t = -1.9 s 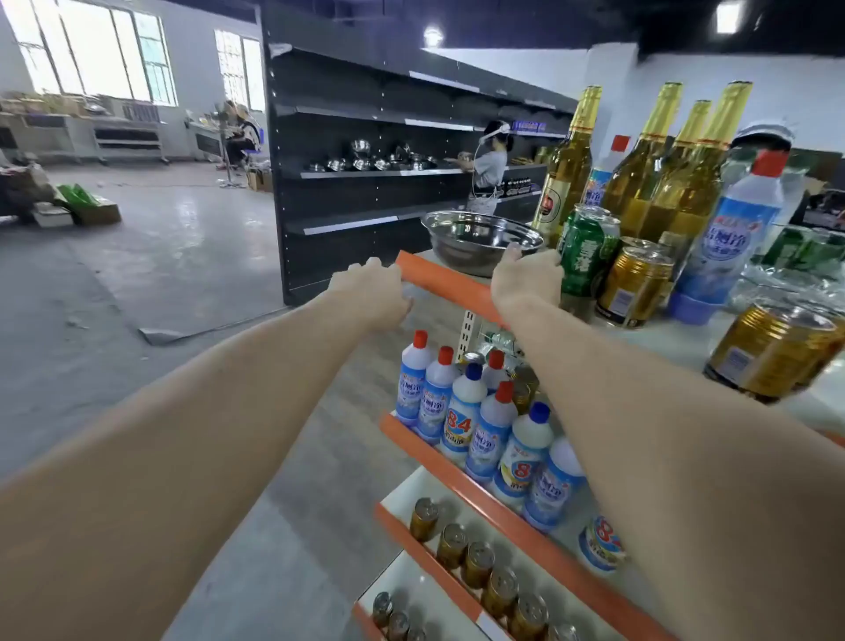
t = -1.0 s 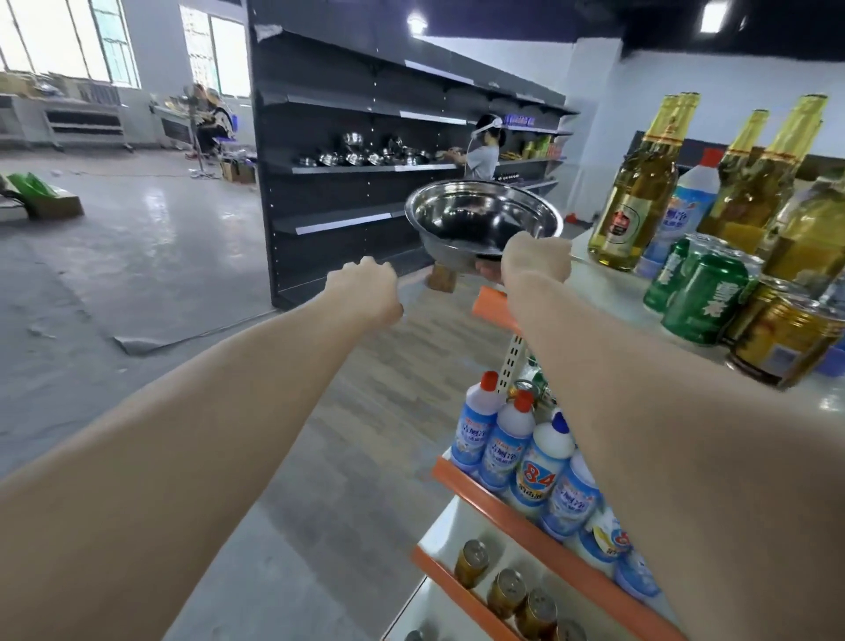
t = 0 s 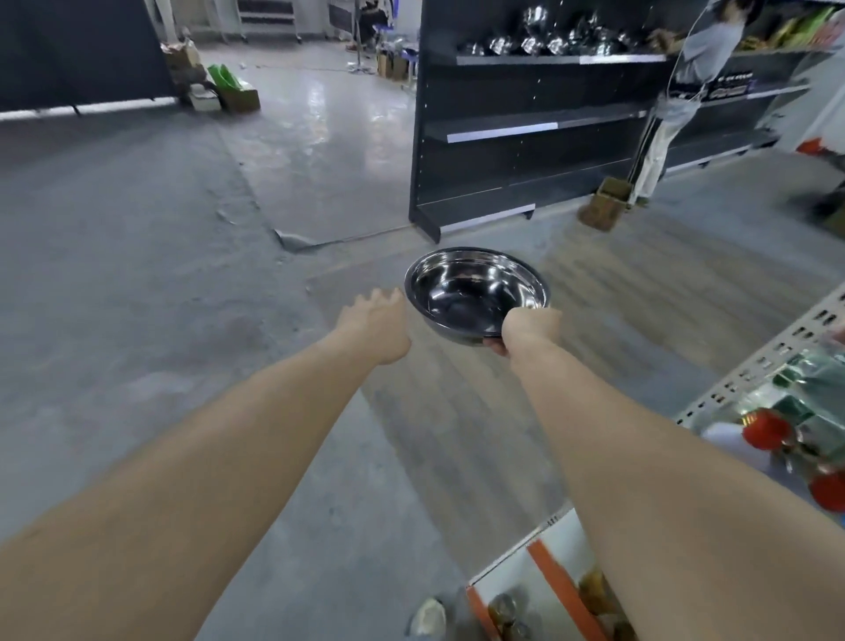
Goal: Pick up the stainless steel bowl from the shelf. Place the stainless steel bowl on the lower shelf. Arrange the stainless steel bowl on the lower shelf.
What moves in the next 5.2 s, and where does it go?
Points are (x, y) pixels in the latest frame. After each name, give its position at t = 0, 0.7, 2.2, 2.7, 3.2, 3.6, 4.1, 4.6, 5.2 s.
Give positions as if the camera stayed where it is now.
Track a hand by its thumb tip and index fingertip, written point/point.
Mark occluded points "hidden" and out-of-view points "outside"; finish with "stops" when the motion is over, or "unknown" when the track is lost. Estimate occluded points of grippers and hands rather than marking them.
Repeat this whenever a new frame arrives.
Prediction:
stainless steel bowl: (475, 293) (504, 187) (550, 90) (541, 70) (540, 43) (511, 31) (472, 32) stops
left hand: (397, 336)/(394, 299) (439, 192)/(436, 185) (519, 95)/(515, 92) (512, 80)/(509, 77) (513, 58)/(506, 53) (490, 45)/(482, 40) (457, 41)/(449, 38) (451, 39)/(446, 37) (461, 35)/(457, 35)
right hand: (514, 331)/(523, 318) (529, 214)/(543, 209) (569, 104)/(572, 101) (560, 82)/(562, 80) (556, 54)/(556, 51) (524, 41)/(522, 39) (487, 42)/(485, 39) (481, 46)/(477, 44) (482, 36)/(484, 33)

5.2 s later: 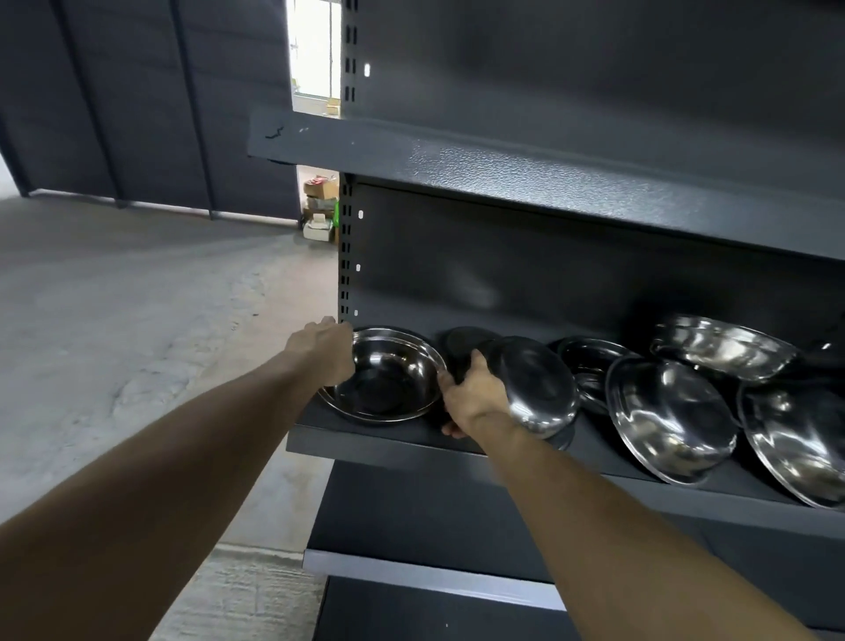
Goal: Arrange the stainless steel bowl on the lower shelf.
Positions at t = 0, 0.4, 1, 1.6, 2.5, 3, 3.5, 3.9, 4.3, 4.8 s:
stainless steel bowl: (532, 389) (512, 395) (520, 397) (519, 396) (578, 339) (595, 353) (561, 350) (524, 337) (406, 340) (386, 371)
left hand: (340, 356)/(343, 343) (462, 370)/(450, 349) (508, 368)/(483, 349) (518, 357)/(487, 341) (566, 336)/(515, 292) (582, 323)/(518, 283) (527, 305)/(472, 292) (457, 293)/(422, 272) (328, 300)/(304, 285) (321, 316)/(304, 306)
right hand: (442, 369)/(476, 348) (553, 368)/(567, 364) (576, 390)/(578, 407) (557, 380)/(563, 407) (626, 356)/(624, 351) (689, 334)/(632, 361) (627, 344)/(631, 334) (586, 358)/(576, 347) (467, 354)/(461, 349) (450, 377)/(454, 359)

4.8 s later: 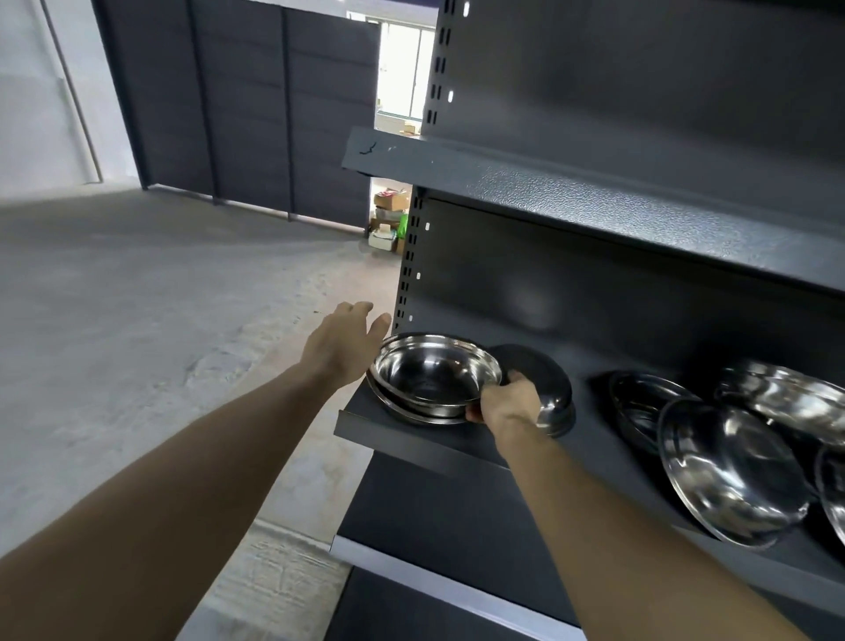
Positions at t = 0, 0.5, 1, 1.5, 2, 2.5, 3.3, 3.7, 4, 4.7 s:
stainless steel bowl: (541, 386) (541, 386) (541, 386) (526, 392) (525, 393) (555, 369) (599, 361) (603, 374) (591, 373) (452, 347)
left hand: (383, 314)/(368, 303) (440, 316)/(426, 310) (527, 348)/(509, 338) (526, 349)/(500, 342) (521, 342)/(493, 356) (541, 319)/(525, 314) (565, 310)/(533, 305) (576, 384)/(550, 336) (517, 336)/(481, 302) (376, 330)/(363, 298)
right hand: (495, 389)/(500, 373) (515, 389)/(515, 394) (576, 399)/(580, 408) (561, 383)/(569, 391) (558, 375)/(567, 384) (595, 361)/(611, 362) (692, 352)/(666, 374) (672, 413)/(661, 413) (674, 418)/(657, 414) (502, 385)/(515, 370)

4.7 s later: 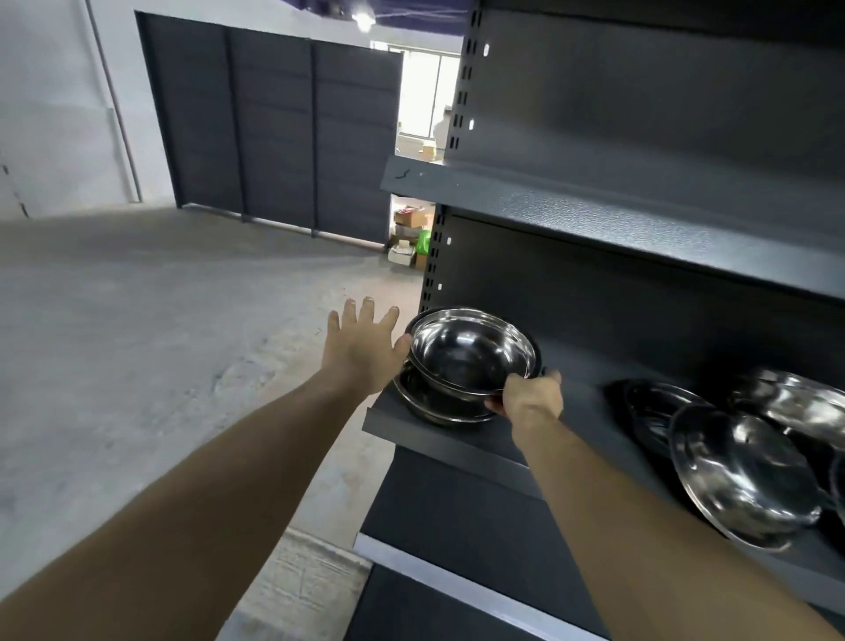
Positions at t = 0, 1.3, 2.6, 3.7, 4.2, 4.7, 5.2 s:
stainless steel bowl: (471, 353) (428, 377) stops
stainless steel bowl: (745, 473) (745, 473) (739, 472) (674, 416) (676, 378) (618, 409) (608, 430)
left hand: (404, 333)/(392, 304) (546, 381)/(535, 349) (754, 451)/(697, 413) (654, 369)/(625, 359) (610, 320)/(567, 310) (578, 365)/(537, 340) (565, 378)/(545, 350)
right hand: (519, 387)/(531, 374) (611, 404)/(624, 411) (777, 462)/(793, 468) (717, 398)/(719, 413) (769, 363)/(719, 380) (660, 428)/(649, 428) (658, 451)/(645, 441)

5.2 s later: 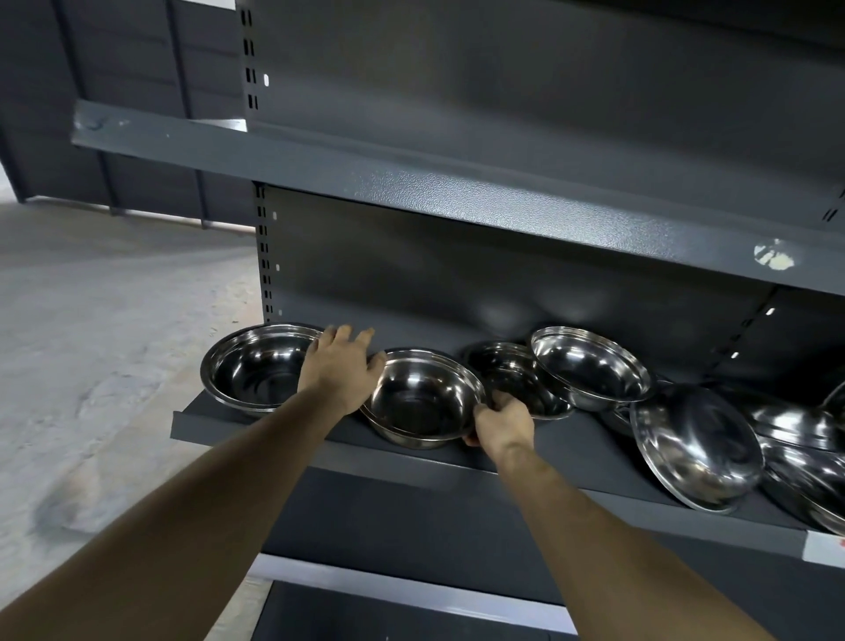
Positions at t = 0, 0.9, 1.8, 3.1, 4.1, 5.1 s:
stainless steel bowl: (590, 367) (590, 367) (592, 365) (415, 351) (422, 394) (435, 415)
left hand: (381, 350)/(368, 323) (371, 327)/(360, 299) (514, 374)/(503, 345) (329, 349)/(311, 320) (360, 366)/(353, 330) (433, 369)/(427, 334)
right hand: (479, 409)/(472, 401) (479, 401)/(493, 398) (604, 385)/(622, 401) (454, 376)/(441, 387) (464, 415)/(461, 416) (557, 400)/(576, 411)

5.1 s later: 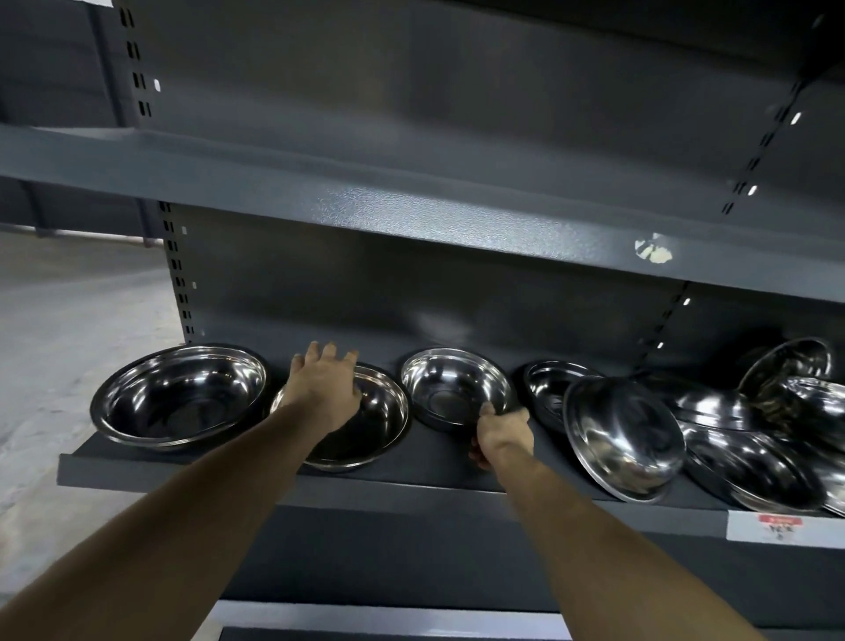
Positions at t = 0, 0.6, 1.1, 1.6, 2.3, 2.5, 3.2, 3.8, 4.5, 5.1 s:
stainless steel bowl: (456, 389) (459, 385) (455, 350) (354, 382) (364, 411) (359, 417) stops
stainless steel bowl: (623, 437) (623, 437) (623, 437) (623, 437) (623, 437) (623, 437) (618, 428) (613, 437) (599, 432) (553, 375)
left hand: (356, 383)/(351, 346) (372, 376)/(368, 339) (345, 365)/(338, 326) (258, 373)/(251, 332) (307, 386)/(303, 357) (321, 388)/(322, 360) (491, 410)/(488, 380) (631, 436)/(599, 392) (626, 425)/(576, 391) (532, 348)/(495, 340)
right hand: (488, 404)/(510, 414) (488, 411)/(486, 421) (486, 382)/(489, 384) (413, 407)/(403, 412) (429, 403)/(447, 404) (441, 415)/(454, 417) (623, 435)/(625, 440) (688, 430)/(690, 434) (670, 424)/(662, 425) (646, 375)/(637, 364)

